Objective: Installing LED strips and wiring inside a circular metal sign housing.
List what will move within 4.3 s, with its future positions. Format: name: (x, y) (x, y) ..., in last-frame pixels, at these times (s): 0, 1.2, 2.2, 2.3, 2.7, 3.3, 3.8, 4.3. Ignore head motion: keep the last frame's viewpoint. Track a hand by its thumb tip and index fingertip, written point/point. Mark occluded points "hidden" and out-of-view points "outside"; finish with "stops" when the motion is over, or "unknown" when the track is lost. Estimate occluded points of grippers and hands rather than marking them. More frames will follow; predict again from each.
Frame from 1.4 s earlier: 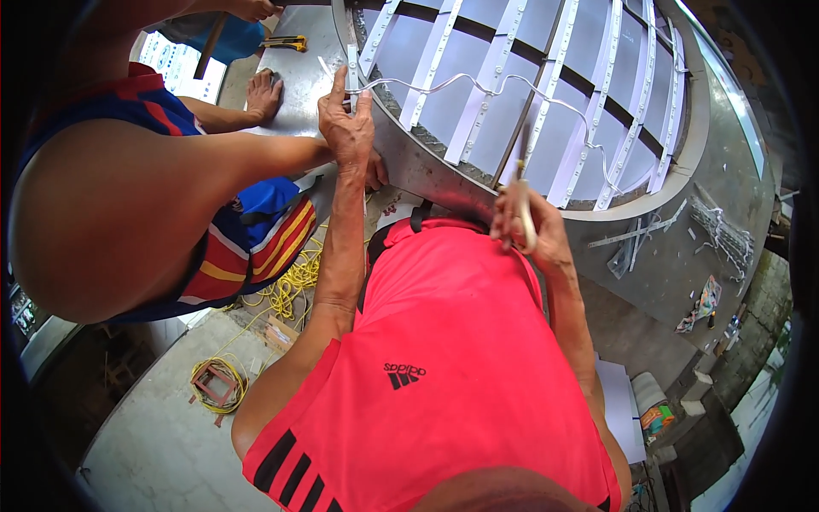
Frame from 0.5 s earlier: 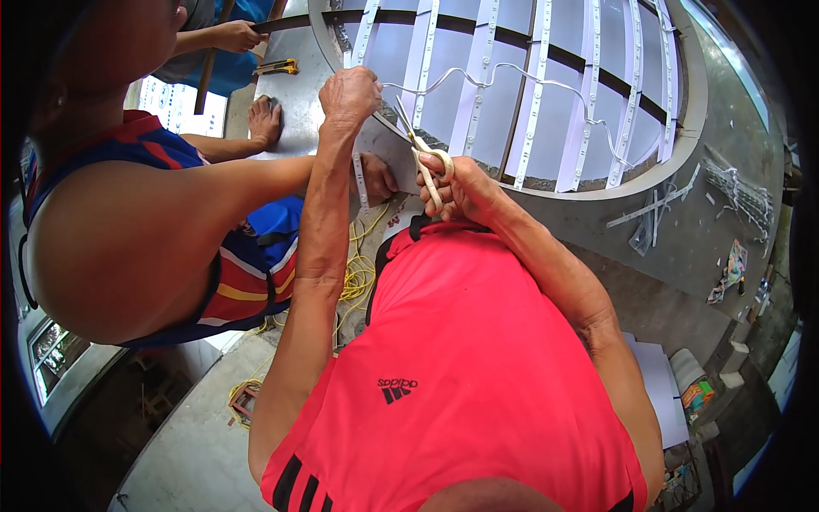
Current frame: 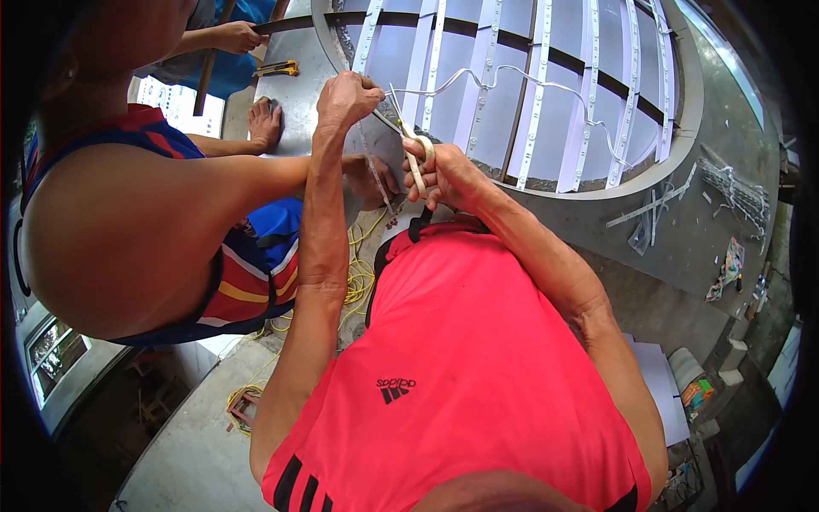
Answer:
cream-handled scissors: (409, 136) (404, 126) (399, 127) (410, 120) (612, 164) (673, 249) (692, 224) (692, 224)
long LED strip offcut with white wire: (376, 177) hidden hidden hidden (525, 115) (670, 203) (667, 191) (657, 194)
left hand: (379, 92)/(372, 91) (380, 94)/(376, 93) (374, 96)/(373, 94) (367, 101)/(361, 99) (470, 149)/(482, 146) (715, 218)/(708, 209) (643, 221)/(648, 214) (623, 224)/(619, 214)
right hand: (410, 141)/(409, 168) (401, 125)/(404, 158) (399, 137)/(402, 156) (407, 145)/(412, 154) (590, 194)/(580, 174) (661, 250)/(655, 254) (670, 220)/(670, 219) (656, 194)/(656, 196)

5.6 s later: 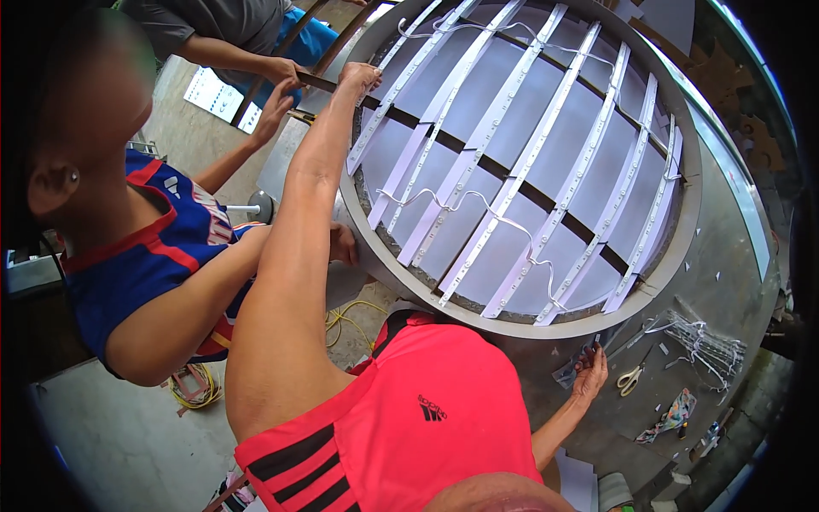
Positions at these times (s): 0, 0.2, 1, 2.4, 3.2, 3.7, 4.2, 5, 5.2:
long LED strip offcut with white wire: (627, 343) (627, 343) (627, 343) (627, 343) (627, 343) (632, 344) (637, 343) (642, 340) (662, 323)
left hand: (380, 72)/(380, 73) (374, 74)/(375, 72) (368, 67)/(376, 73) (345, 273)/(350, 268) (407, 284)/(394, 275) (423, 297)/(407, 279) (534, 262)/(517, 247) (439, 242)/(419, 241) (420, 265)/(403, 265)
right hand: (601, 349)/(597, 344) (600, 350)/(595, 345) (598, 347)/(594, 343) (624, 366)/(622, 368) (617, 365)/(616, 369) (611, 354)/(612, 352) (618, 353)/(618, 348) (629, 355)/(632, 348) (633, 346)/(636, 337)

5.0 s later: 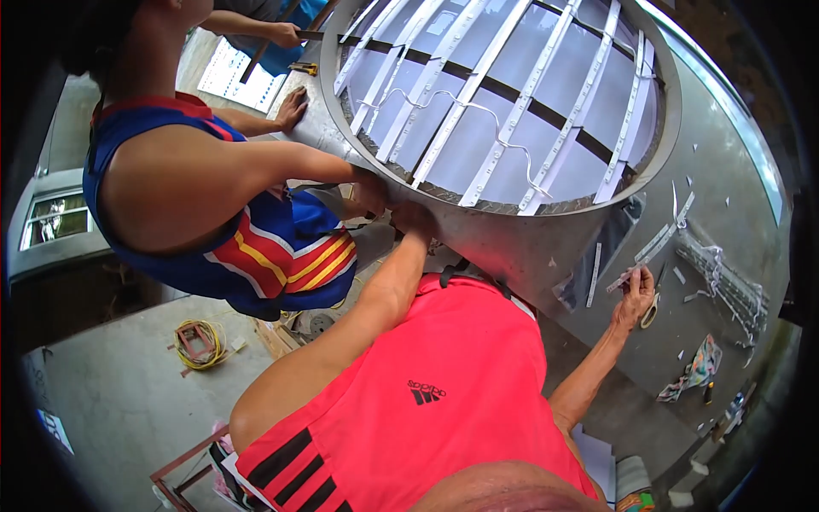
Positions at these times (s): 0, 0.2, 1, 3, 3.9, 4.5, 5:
long LED strip offcut with white wire: (650, 252) (665, 218) (670, 223) (671, 164) stops
short white LED strip piece: (594, 274) (594, 274) (594, 274) (594, 274) (636, 234) (660, 208) (660, 204)
tiny white LED strip piece: (680, 274) (680, 274) (680, 274) (672, 267) (657, 228) (670, 192) (663, 162)
left hand: (433, 176)/(414, 176) (416, 200)/(400, 202) (360, 63)/(362, 59) (655, 212)/(654, 198) (654, 194)/(651, 192) (657, 202)/(653, 194) (644, 224)/(640, 216)
right hand: (638, 270)/(640, 264) (637, 245)/(639, 237) (654, 239)/(655, 234) (670, 276)/(674, 269) (643, 236)/(656, 225) (674, 193)/(672, 190) (666, 179)/(671, 167)

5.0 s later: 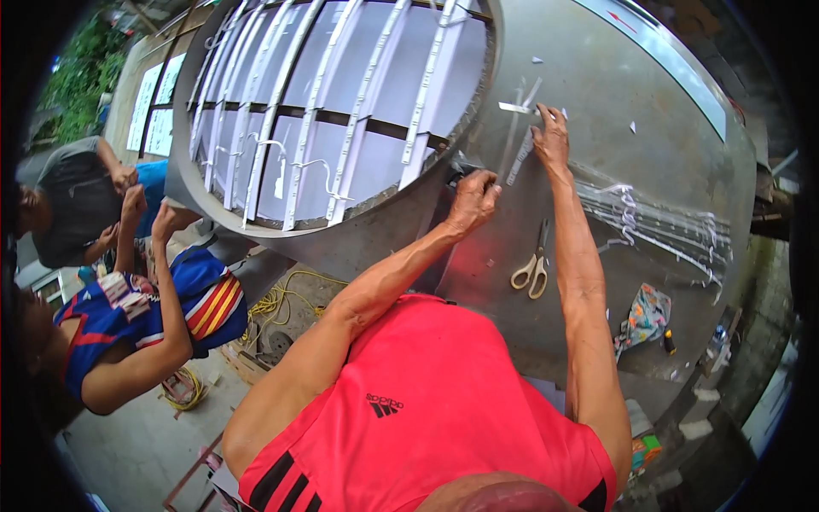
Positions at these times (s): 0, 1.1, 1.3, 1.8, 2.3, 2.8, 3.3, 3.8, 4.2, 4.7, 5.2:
long LED strip offcut with white wire: (512, 132) (550, 201) (544, 221) (485, 230) (473, 252) (468, 258) (494, 260) (505, 244) (501, 236) stops
tiny white LED strip piece: (514, 108) (530, 146) stops
left hand: (498, 188)/(494, 179) (491, 243)/(493, 232) (481, 258)/(484, 249) (434, 278)/(436, 270) (419, 285)/(425, 277) (416, 286)/(421, 280) (453, 288)/(455, 280) (467, 275)/(462, 265) (460, 261)/(457, 253) stops
right hand: (536, 123)/(540, 108) (580, 208)/(565, 192) (575, 204)/(561, 188) (541, 207)/(525, 201) (535, 237)/(526, 230) (529, 245)/(516, 241) (558, 252)/(546, 249) (547, 237)/(534, 234) (541, 232)/(531, 227) stops

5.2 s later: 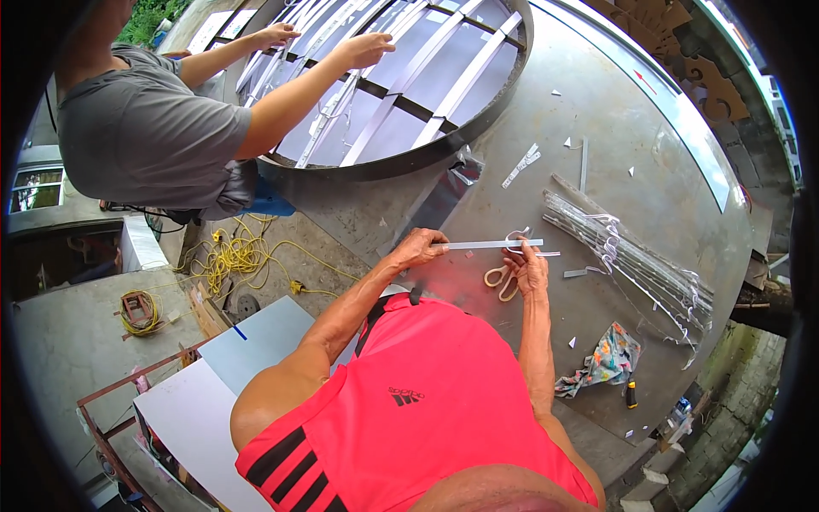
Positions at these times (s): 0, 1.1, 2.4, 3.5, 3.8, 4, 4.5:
long LED strip offcut with white wire: (486, 244) (491, 244) (505, 233) (530, 122) (531, 111) (525, 111) (518, 122)
left hand: (447, 249)/(445, 244) (453, 251)/(451, 247) (480, 241)/(482, 244) (515, 142)/(516, 129) (518, 137)/(519, 122) (512, 132)/(510, 113) (521, 274)/(505, 236)
right hand: (526, 241)/(519, 237) (525, 241)/(519, 237) (522, 226)/(516, 220) (570, 307)/(573, 308) (571, 303)/(574, 305) (571, 303)/(573, 306) (575, 318)/(579, 317)

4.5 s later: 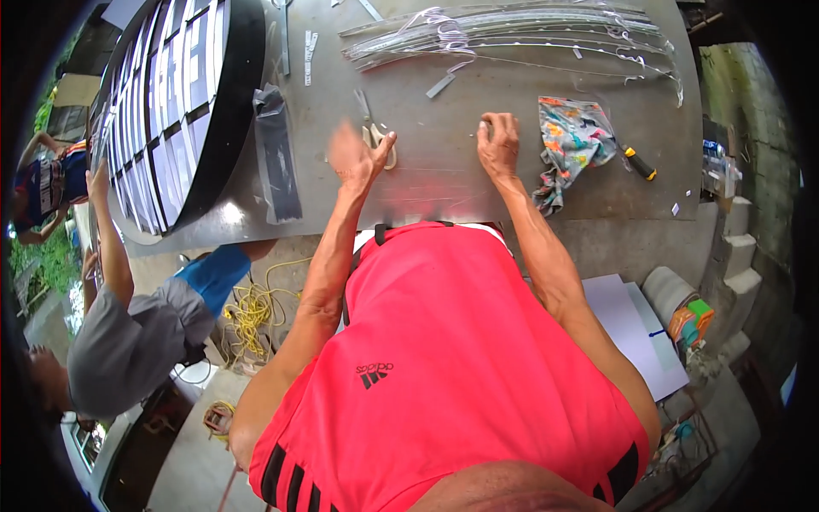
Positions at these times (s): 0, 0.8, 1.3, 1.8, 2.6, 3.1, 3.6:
cream-handled scissors: (374, 132) (413, 153) (413, 154) stops
left hand: (387, 137)/(341, 123) (434, 166)/(401, 148) (435, 164)/(398, 146) (435, 163)/(395, 146) (429, 161)/(404, 145) (365, 197)/(366, 186) (353, 199)/(360, 192)
right hand: (481, 125)/(485, 121) (578, 155)/(580, 133) (574, 151)/(578, 133) (573, 150)/(577, 133) (512, 134)/(515, 119) (499, 132)/(502, 117) (500, 133)/(503, 118)

